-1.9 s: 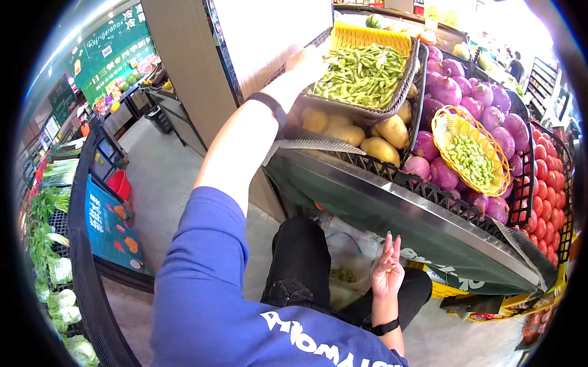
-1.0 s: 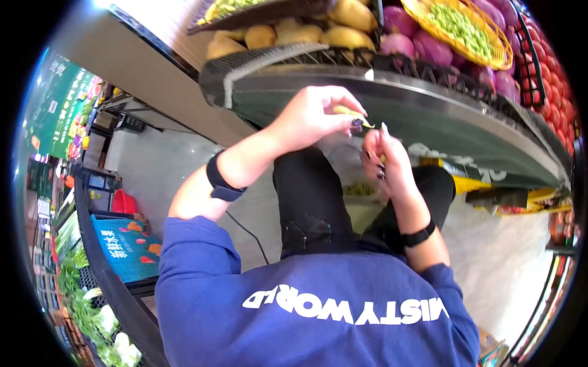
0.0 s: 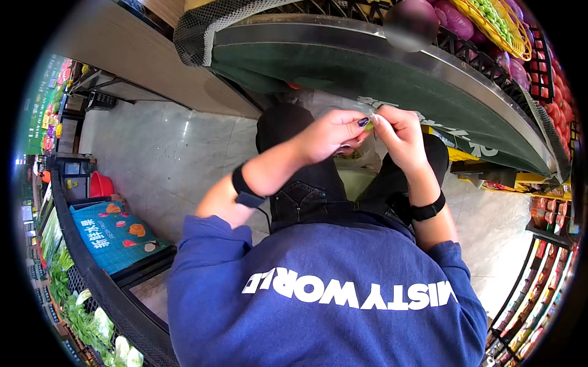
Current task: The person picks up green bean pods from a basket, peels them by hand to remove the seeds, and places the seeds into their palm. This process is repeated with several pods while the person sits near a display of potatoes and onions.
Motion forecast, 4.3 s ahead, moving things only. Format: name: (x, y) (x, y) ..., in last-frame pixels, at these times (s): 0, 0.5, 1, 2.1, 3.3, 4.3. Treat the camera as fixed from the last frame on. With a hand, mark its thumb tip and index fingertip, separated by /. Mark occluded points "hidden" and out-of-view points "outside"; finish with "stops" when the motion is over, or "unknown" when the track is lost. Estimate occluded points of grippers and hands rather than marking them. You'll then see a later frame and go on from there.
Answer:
green bean pod: (368, 126) (337, 95) (355, 124) (366, 146) (346, 135) (371, 147)
left hand: (365, 119)/(363, 137) (333, 94)/(350, 104) (347, 123)/(346, 128) (367, 149)/(367, 161) (336, 113)/(350, 127) (371, 151)/(375, 135)
right hand: (369, 118)/(377, 130) (356, 135)/(369, 141) (360, 117)/(360, 136) (368, 139)/(372, 157) (354, 148)/(372, 158) (367, 117)/(352, 121)

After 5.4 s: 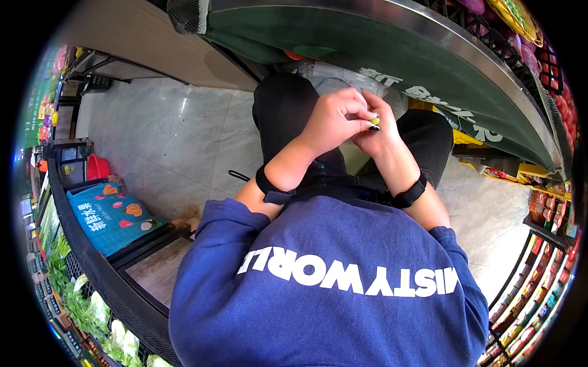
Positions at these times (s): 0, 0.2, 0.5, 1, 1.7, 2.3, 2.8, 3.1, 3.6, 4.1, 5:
green bean pod: (374, 121) (370, 115) (360, 96) (359, 70) hidden hidden hidden hidden hidden hidden hidden
green bean pod: hidden hidden hidden hidden hidden hidden hidden hidden (416, 53) (374, 36) (365, 84)
handful of shelled green beans: hidden (364, 124) (365, 114) (391, 119) (396, 116) (403, 115) (400, 117) (400, 118) hidden hidden hidden
left hand: (368, 123)/(369, 116) (366, 116)/(365, 111) (356, 96)/(355, 91) (361, 69)/(360, 65) unknown
right hand: (364, 88)/(355, 95) (367, 90)/(357, 95) (370, 87)/(355, 92) (396, 98)/(384, 96) (402, 96)/(397, 95) (408, 98)/(406, 99) (406, 100)/(403, 100) (407, 100)/(404, 102) (443, 50)/(425, 71) (377, 85)/(383, 98) (370, 79)/(366, 96)

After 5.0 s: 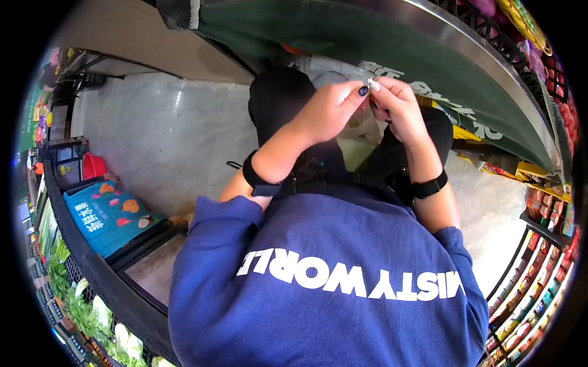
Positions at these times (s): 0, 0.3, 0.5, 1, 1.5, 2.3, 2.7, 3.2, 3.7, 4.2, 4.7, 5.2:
green bean pod: (369, 84) (369, 94) (373, 90) (372, 95) (362, 115) (341, 79) (334, 84) (346, 89) (346, 97) (350, 97) (354, 100) (350, 94)
left hand: (365, 88)/(361, 102) (376, 94)/(370, 103) (373, 94)/(371, 111) (380, 107)/(362, 102) (366, 92)/(369, 102) (327, 58)/(340, 69) (318, 67)/(328, 72) (337, 75)/(342, 77) (344, 81)/(345, 87) (343, 84)/(349, 90) (343, 85)/(352, 90) (343, 81)/(350, 82)
right hand: (375, 79)/(369, 97) (375, 81)/(379, 104) (377, 87)/(381, 110) (374, 92)/(377, 114) (368, 107)/(375, 111) (363, 116)/(381, 121) (356, 96)/(364, 98) (344, 96)/(362, 94) (344, 106)/(357, 108) (345, 107)/(358, 113) (351, 112)/(369, 112) (350, 99)/(363, 105)

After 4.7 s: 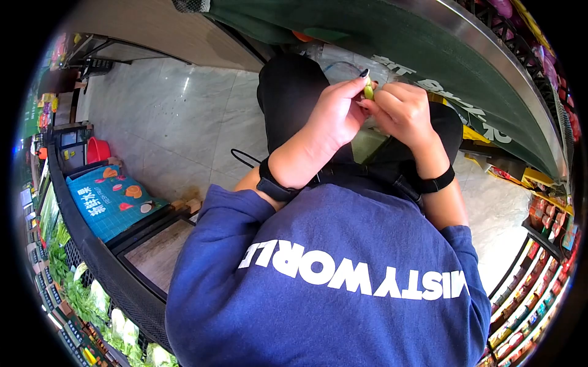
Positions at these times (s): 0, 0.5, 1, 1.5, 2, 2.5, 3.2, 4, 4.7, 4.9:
green bean pod: (368, 89) (364, 82) (363, 79) (347, 69) (337, 71) (342, 73) (404, 102) (395, 112) (386, 99) (388, 97)
left hand: (357, 73)/(366, 78) (359, 68)/(365, 70) (358, 65)/(363, 68) (332, 52)/(344, 59) (324, 54)/(333, 62) (327, 54)/(338, 64) (392, 104)/(397, 92) (380, 109)/(376, 104) (377, 104)/(374, 94) (375, 101)/(376, 96)
right hand: (365, 101)/(383, 101) (364, 87)/(377, 95) (366, 89)/(371, 103) (376, 91)/(384, 107) (360, 91)/(369, 93) (361, 70)/(361, 85) (411, 59)/(388, 55) (393, 65)/(374, 67) (398, 70)/(370, 62) (395, 71)/(369, 65)

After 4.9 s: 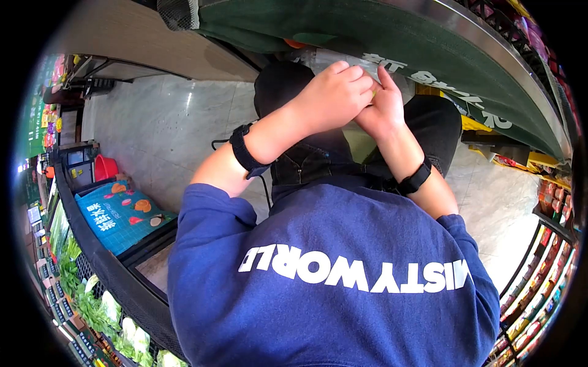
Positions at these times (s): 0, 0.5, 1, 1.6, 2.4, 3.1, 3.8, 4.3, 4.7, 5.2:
green bean pod: (373, 92) (372, 94) (369, 76) (366, 56) hidden hidden hidden hidden hidden hidden
green bean pod: hidden hidden hidden hidden hidden hidden hidden hidden outside (379, 39)
left hand: (361, 98)/(361, 92) (366, 96)/(361, 90) (370, 95)/(370, 90) (361, 57)/(360, 53) (334, 70)/(334, 73) (252, 28)/(255, 25) unknown
right hand: (380, 66)/(352, 63) (369, 69)/(350, 67) (378, 68)/(362, 66) (385, 73)/(371, 71) outside/(503, 6) unknown

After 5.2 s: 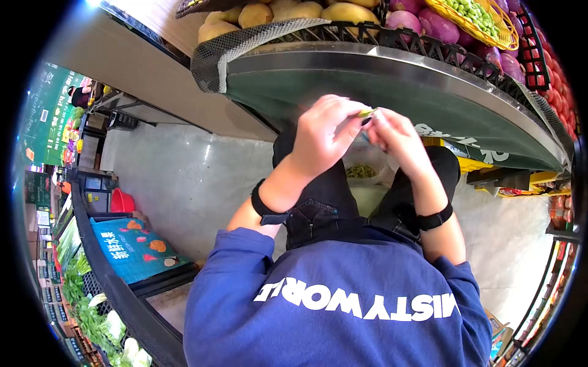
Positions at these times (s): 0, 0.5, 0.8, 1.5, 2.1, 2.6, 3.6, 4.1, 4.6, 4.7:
green bean pod: (366, 114) (368, 141) (357, 124) (329, 135) (354, 151) (363, 161) (368, 155) (367, 159) (363, 162) (361, 164)
left hand: (361, 113)/(362, 104) (364, 133)/(366, 153) (350, 121)/(363, 131) (322, 132)/(333, 136) (348, 142)/(357, 152) (361, 163)/(361, 155) (364, 164)/(364, 172) (370, 170)/(373, 176) (366, 159)/(369, 167) (358, 149)/(366, 164)
right hand: (375, 110)/(367, 128) (367, 136)/(378, 152) (360, 154)/(375, 159) (360, 151)/(365, 150) (355, 144)/(359, 155) (363, 153)/(369, 168) (365, 152)/(371, 168) (368, 152)/(376, 171) (366, 151)/(374, 165) (365, 152)/(372, 165)

